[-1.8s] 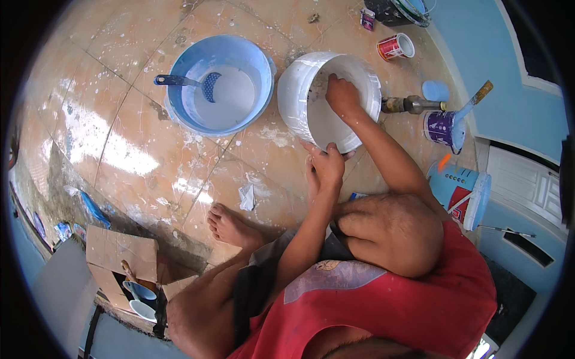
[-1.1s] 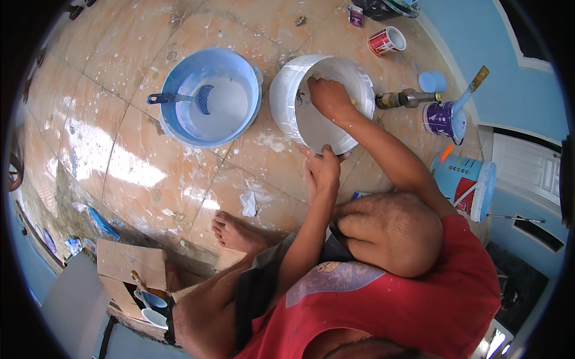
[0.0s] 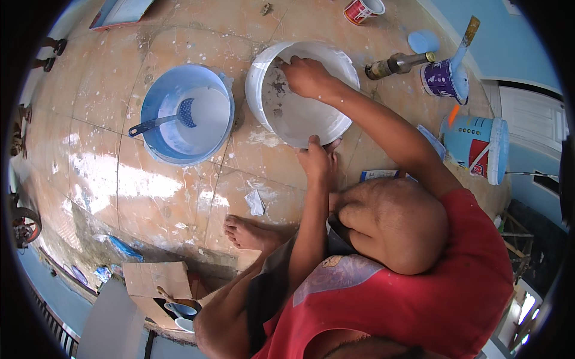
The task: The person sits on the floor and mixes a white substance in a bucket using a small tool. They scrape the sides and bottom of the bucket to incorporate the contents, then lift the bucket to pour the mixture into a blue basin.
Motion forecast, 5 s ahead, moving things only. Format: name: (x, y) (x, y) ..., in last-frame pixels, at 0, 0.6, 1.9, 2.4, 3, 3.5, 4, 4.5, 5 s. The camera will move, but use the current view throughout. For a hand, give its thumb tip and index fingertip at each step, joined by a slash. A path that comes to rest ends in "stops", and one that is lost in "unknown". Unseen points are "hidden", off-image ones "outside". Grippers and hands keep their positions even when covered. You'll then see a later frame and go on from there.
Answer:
white plastic bucket: (302, 93) (301, 90) (316, 84) (313, 79) (306, 78) (310, 77) (317, 76) (311, 77) (312, 77)
small metal scraper: (281, 63) (267, 79) (295, 69) (292, 52) (292, 67) (306, 49) (303, 50) (299, 51) (315, 71)
left hand: (317, 139)/(311, 131) (311, 133)/(305, 123) (303, 127)/(275, 109) (295, 118)/(280, 100) (285, 111)/(282, 100) (289, 112)/(269, 91) (292, 111)/(259, 88) (293, 112)/(256, 90) (293, 115)/(258, 93)
right hand: (293, 78)/(281, 64) (279, 86)/(277, 83) (311, 73)/(302, 69) (302, 56)/(291, 50) (310, 73)/(306, 70) (322, 58)/(315, 51) (320, 50)/(320, 44) (315, 63)/(312, 62) (320, 84)/(320, 79)

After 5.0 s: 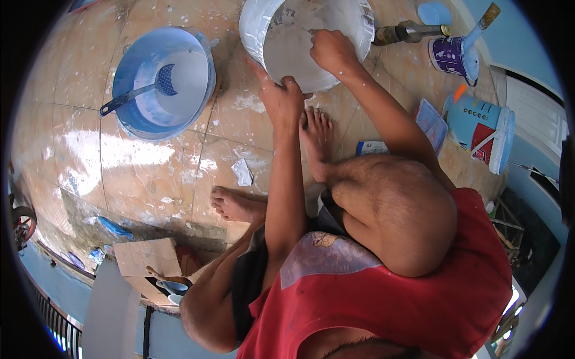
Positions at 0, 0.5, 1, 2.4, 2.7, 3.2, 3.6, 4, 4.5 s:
small metal scraper: (310, 32) (320, 15) (311, 12) (289, 40) (266, 19) (265, 30) (270, 30) (273, 23) (281, 20)
left hand: (283, 80)/(243, 57) (288, 81)/(248, 58) (290, 79)/(272, 66) (285, 78)/(276, 68) (285, 79)/(275, 67) (285, 78)/(276, 68) (287, 83)/(269, 70) (285, 84)/(257, 68) (284, 82)/(275, 70)
right hand: (316, 47)/(316, 42) (316, 29)/(319, 26) (313, 30)/(316, 25) (308, 40)/(301, 37) (287, 23)/(283, 19) (278, 32)/(278, 30) (280, 36)/(278, 33) (285, 29)/(283, 26) (290, 31)/(286, 24)

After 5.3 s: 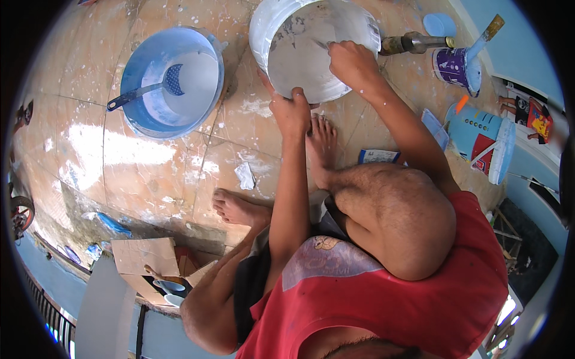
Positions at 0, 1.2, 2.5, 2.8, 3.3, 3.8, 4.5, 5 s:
white plastic bucket: (314, 48) (300, 46) (302, 52) (300, 52) (298, 58) (300, 56) (322, 44) (303, 55)
small metal scraper: (322, 45) (305, 37) (323, 35) (313, 35) (313, 35) (313, 37) (311, 39) (310, 41)
left hand: (296, 93)/(259, 73) (301, 93)/(283, 78) (313, 97)/(277, 89) (299, 71)/(240, 50) (292, 56)/(282, 18) (299, 51)/(291, 15) (336, 59)/(320, 28) (306, 61)/(296, 26)
right hand: (338, 57)/(337, 58) (312, 55)/(314, 50) (321, 48)/(326, 46) (316, 52)/(318, 49) (308, 54)/(318, 32) (312, 51)/(320, 34) (324, 45)/(326, 42) (309, 46)/(312, 50)

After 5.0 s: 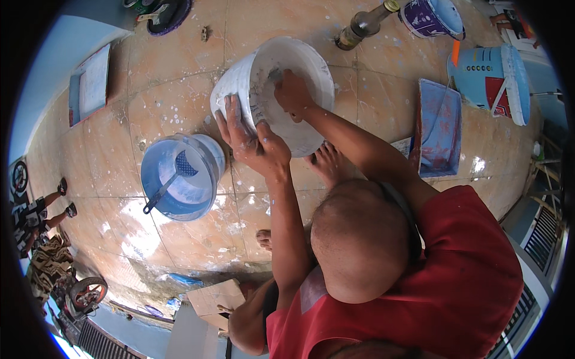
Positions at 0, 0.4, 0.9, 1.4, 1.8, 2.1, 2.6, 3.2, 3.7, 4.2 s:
small metal scraper: (276, 76) (286, 67) (271, 80) (258, 93) (269, 73) (263, 85) (267, 79) (268, 77) (266, 73) (266, 69)
left hand: (260, 123)/(236, 98) (267, 116)/(241, 94) (257, 129)/(229, 105) (251, 129)/(223, 106) (258, 133)/(235, 107) (259, 131)/(233, 106) (268, 126)/(248, 100) (272, 125)/(250, 94) (265, 131)/(245, 97) (263, 128)/(247, 93)
right hand: (276, 82)/(283, 83) (287, 81)/(293, 74) (274, 87)/(281, 82) (263, 101)/(268, 94) (270, 79)/(275, 79) (266, 91)/(273, 87) (269, 87)/(273, 84) (269, 84)/(273, 80) (265, 80)/(269, 76) (265, 77)/(271, 72)

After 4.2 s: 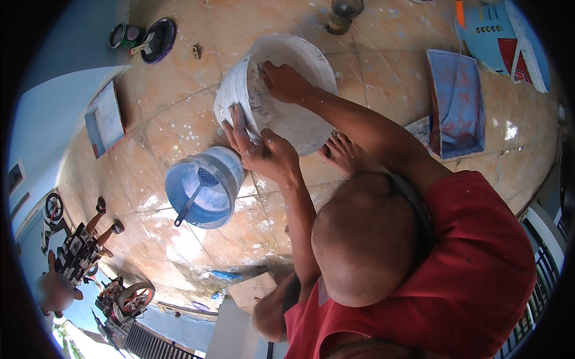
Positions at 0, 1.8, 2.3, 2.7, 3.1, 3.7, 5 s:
white plastic bucket: (277, 95) (275, 106) (277, 108) (288, 132) (300, 132) (303, 133) (282, 146)
small metal scraper: (262, 71) (279, 76) (274, 64) hidden hidden hidden (276, 97)
left hand: (263, 136)/(238, 108) (255, 127)/(235, 100) (249, 117)/(238, 91) (251, 121)/(244, 92) (282, 109)/(275, 84) (285, 113)/(278, 87) (246, 153)/(240, 130)
right hand: (264, 79)/(269, 72) (290, 79)/(286, 74) (289, 60)/(291, 58) (310, 75)/(310, 72) (318, 79)/(317, 75) (322, 81)/(324, 77) (295, 103)/(289, 95)

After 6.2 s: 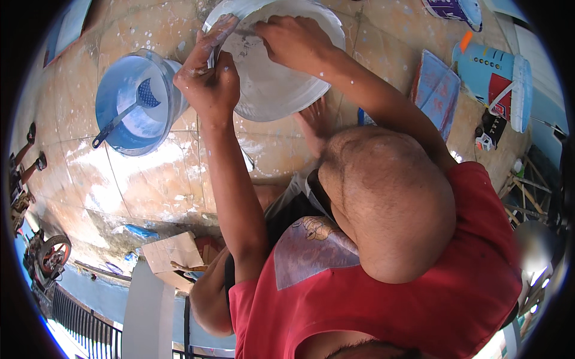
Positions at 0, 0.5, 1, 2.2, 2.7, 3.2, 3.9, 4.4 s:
white plastic bucket: (274, 56) (273, 58) (277, 58) (277, 57) (278, 58) (280, 59) (279, 59) (268, 70)
small metal scraper: (246, 31) (242, 44) (238, 48) (284, 66) (285, 81) (287, 80) (284, 55) (280, 62)
left hand: (216, 55)/(225, 25) (218, 56)/(228, 28) (225, 50)/(237, 24) (239, 54)/(251, 17) (246, 59)/(256, 25) (248, 61)/(260, 29) (248, 62)/(257, 30) (263, 115)/(220, 111)
right hand: (272, 42)/(261, 36) (269, 48)/(255, 43) (258, 53)/(257, 50) (304, 73)/(305, 72) (303, 87)/(301, 85) (300, 85)/(298, 85) (300, 70)/(288, 61) (291, 68)/(288, 65)

